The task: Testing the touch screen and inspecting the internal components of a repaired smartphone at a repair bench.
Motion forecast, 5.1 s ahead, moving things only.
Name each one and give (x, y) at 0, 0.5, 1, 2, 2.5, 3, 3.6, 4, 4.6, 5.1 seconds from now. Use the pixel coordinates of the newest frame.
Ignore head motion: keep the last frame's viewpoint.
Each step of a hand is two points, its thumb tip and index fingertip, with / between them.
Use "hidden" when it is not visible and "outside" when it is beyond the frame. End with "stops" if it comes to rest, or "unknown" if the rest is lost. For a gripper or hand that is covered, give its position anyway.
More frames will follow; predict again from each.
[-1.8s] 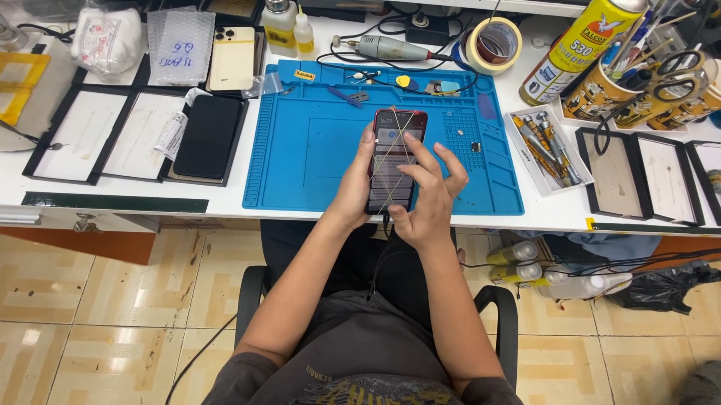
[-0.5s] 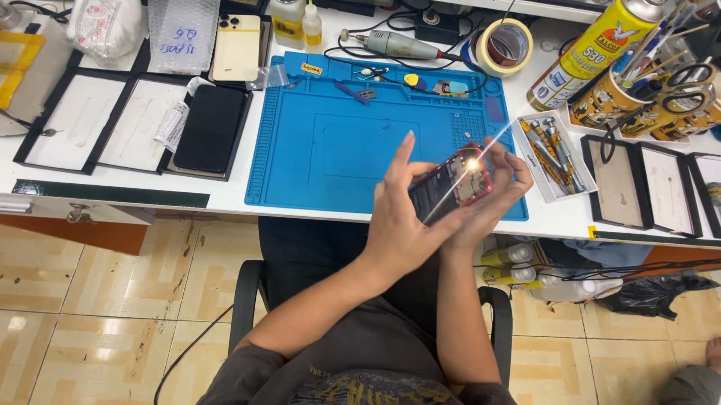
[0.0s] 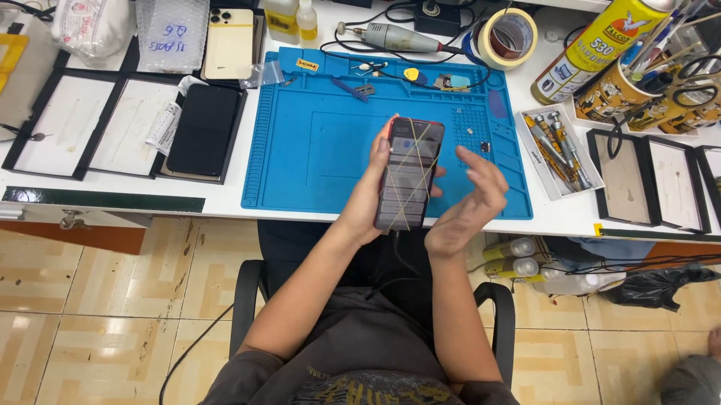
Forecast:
red smartphone wrapped with rubber bands: (409, 174) (407, 170) (409, 171) (411, 172) (409, 170) (413, 174) (454, 189) (415, 179) (415, 187) (414, 190)
left hand: (383, 140)/(409, 120) (384, 140)/(396, 112) (384, 138)/(403, 110) (387, 136)/(398, 104) (380, 135)/(410, 114) (394, 144)/(401, 104) (474, 218)/(411, 128) (390, 142)/(417, 125) (384, 143)/(435, 151) (387, 145)/(438, 158)
right hand: (468, 228)/(468, 168) (418, 240)/(423, 170) (437, 247)/(443, 171) (432, 247)/(438, 171) (447, 238)/(462, 169) (447, 217)/(460, 151) (514, 193)/(506, 158) (469, 151)/(461, 125) (428, 159)/(434, 129) (437, 151)/(432, 130)

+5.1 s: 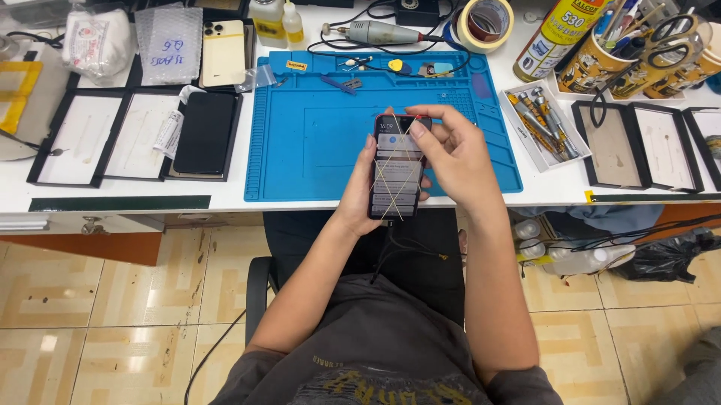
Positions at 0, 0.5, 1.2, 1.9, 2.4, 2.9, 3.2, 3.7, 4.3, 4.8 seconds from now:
red smartphone wrapped with rubber bands: (399, 166) (394, 139) (389, 144) (394, 148) (391, 148) stops
left hand: (369, 126)/(419, 135) (365, 106)/(420, 118) (358, 113)/(415, 122) (363, 116)/(402, 119) (364, 114)/(413, 125) (357, 119)/(394, 124) (359, 113)/(409, 126) (355, 118)/(401, 128) (353, 122)/(392, 126) (355, 120)/(394, 126)
right hand: (416, 128)/(410, 110) (393, 189)/(433, 115) (384, 195)/(426, 116) (404, 180)/(429, 123) (423, 129)/(456, 73) (387, 173)/(427, 106) (388, 196)/(428, 115) (396, 184)/(432, 114) (375, 198)/(425, 116) (382, 194)/(429, 119)

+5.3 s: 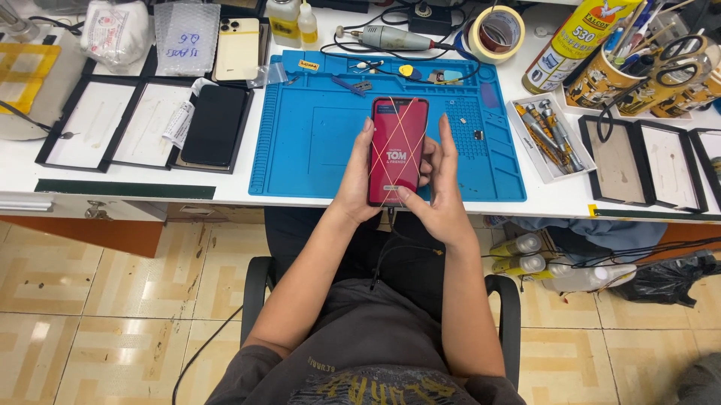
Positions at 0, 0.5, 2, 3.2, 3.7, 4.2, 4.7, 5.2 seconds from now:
red smartphone wrapped with rubber bands: (398, 152) (398, 152) (399, 154) (398, 152) (399, 152) (421, 237) (431, 238) (387, 136)
left hand: (366, 119)/(411, 131) (370, 116)/(427, 134) (370, 117)/(419, 133) (370, 118)/(424, 136) (373, 116)/(428, 136) (364, 210)/(408, 133) (370, 202)/(418, 148) (354, 103)/(413, 115)
right hand: (395, 189)/(444, 119) (388, 196)/(441, 125) (404, 183)/(448, 121) (446, 181)/(441, 134) (463, 172)/(448, 132) (630, 243)/(594, 176) (599, 241)/(557, 181) (482, 128)/(448, 120)

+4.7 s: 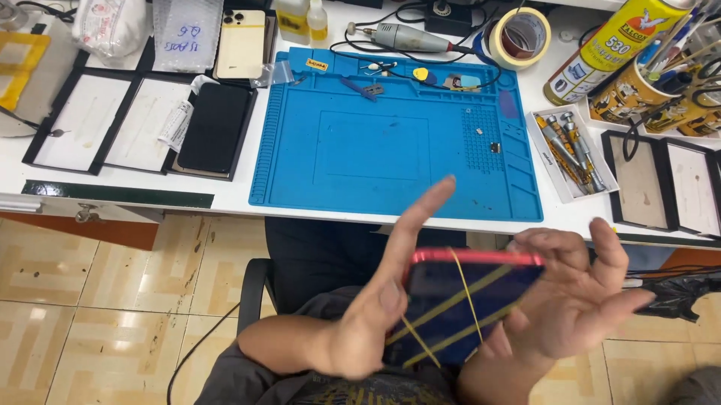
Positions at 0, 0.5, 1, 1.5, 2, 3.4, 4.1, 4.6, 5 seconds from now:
red smartphone wrapped with rubber bands: (460, 306) (402, 155) stops
left hand: (392, 272)/(442, 184) (367, 118)/(431, 132) (366, 119)/(429, 139) (368, 120)/(429, 137) (372, 117)/(424, 124) (368, 122)/(432, 138) stops
right hand: (640, 296)/(593, 220) (508, 151)/(469, 138) (480, 157)/(451, 146) (462, 195)/(448, 141) (423, 221)/(408, 146) (455, 220)/(458, 130) (457, 218)/(460, 130) (454, 215)/(457, 130) (451, 213)/(456, 129)

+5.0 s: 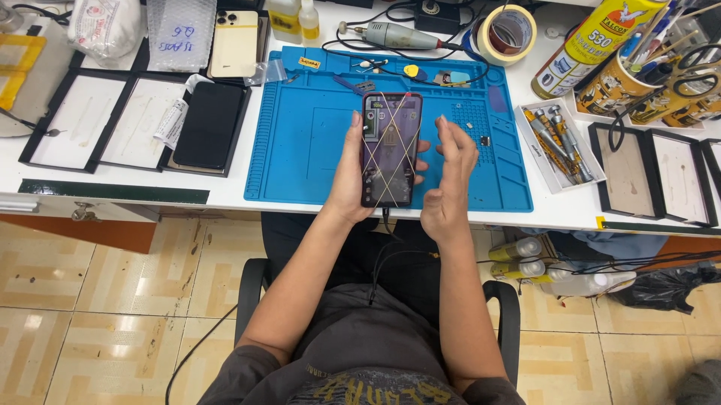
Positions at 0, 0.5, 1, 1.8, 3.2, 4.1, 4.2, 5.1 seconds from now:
left hand: (354, 115)/(416, 128) (353, 111)/(412, 124) (356, 111)/(404, 120) stops
right hand: (438, 200)/(442, 119) (402, 196)/(430, 125) (385, 192)/(430, 125) (394, 183)/(447, 120) (407, 181)/(454, 120) (405, 182)/(451, 120) (395, 185)/(440, 121) (391, 188)/(438, 124)

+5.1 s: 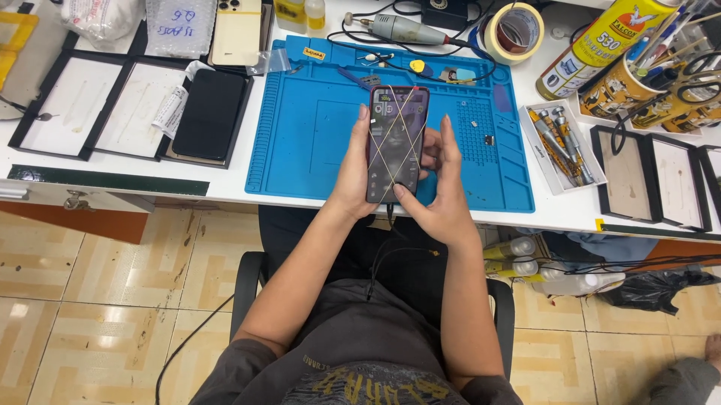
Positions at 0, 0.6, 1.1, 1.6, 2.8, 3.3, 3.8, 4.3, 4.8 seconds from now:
right hand: (400, 184)/(451, 120) (403, 180)/(454, 119) (389, 193)/(444, 122) (404, 184)/(458, 117) (417, 176)/(466, 116) (418, 174)/(467, 114) (395, 189)/(455, 116) (399, 187)/(459, 117) (404, 182)/(460, 116)

